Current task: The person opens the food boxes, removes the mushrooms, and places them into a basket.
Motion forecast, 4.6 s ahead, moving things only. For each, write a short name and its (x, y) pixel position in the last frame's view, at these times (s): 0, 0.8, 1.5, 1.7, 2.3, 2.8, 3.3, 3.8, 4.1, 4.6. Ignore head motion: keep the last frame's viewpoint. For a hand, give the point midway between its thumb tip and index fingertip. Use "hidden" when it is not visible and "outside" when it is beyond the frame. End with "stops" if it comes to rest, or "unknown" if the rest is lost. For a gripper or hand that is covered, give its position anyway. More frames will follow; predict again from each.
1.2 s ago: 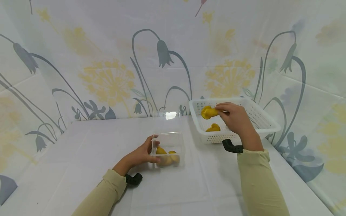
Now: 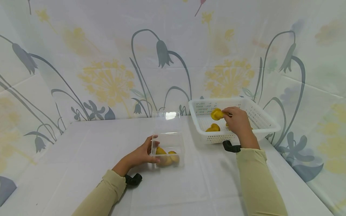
yellow mushroom: (217, 114) (218, 119) (221, 121) (223, 127) (227, 128) stops
right hand: (224, 113) (225, 118) (224, 120) (224, 122) (222, 120) (218, 117) (209, 117) (198, 121) (191, 125) (183, 131)

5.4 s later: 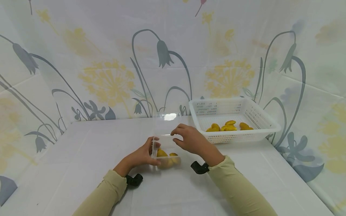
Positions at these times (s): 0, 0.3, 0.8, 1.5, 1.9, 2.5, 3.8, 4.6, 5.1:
yellow mushroom: (163, 157) (163, 157) (163, 157) (163, 156) (162, 157) (162, 153) (174, 137) (191, 122) (202, 116)
right hand: (174, 138) (171, 141) (167, 146) (162, 155) (163, 157) (165, 154) (178, 138) (197, 124) (208, 118)

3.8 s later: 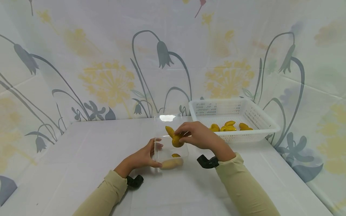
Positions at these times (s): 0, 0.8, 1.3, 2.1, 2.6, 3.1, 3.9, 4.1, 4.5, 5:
yellow mushroom: (174, 137) (190, 122) (201, 116) (218, 112) (229, 113) (235, 117) (242, 122) (241, 123) (239, 127) (239, 127)
right hand: (178, 139) (197, 124) (208, 118) (224, 114) (233, 114) (239, 117) (245, 120) (245, 121) (245, 121) (241, 121)

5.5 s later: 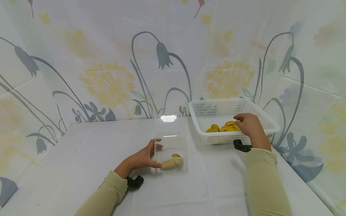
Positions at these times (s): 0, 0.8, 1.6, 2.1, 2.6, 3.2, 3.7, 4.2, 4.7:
right hand: (236, 120) (220, 119) (203, 122) (192, 128) (183, 136) (176, 144) (172, 151) (172, 155) (175, 156)

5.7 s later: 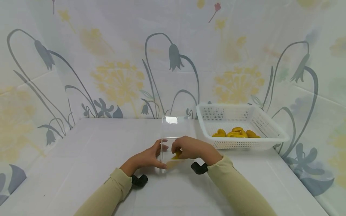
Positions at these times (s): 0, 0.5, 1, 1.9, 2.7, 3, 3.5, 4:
long yellow mushroom: (175, 160) (176, 151) (182, 140) (201, 123) (219, 120) (223, 122) (227, 126) hidden
right hand: (178, 155) (181, 147) (188, 138) (208, 122) (225, 118) (229, 120) (232, 123) unknown

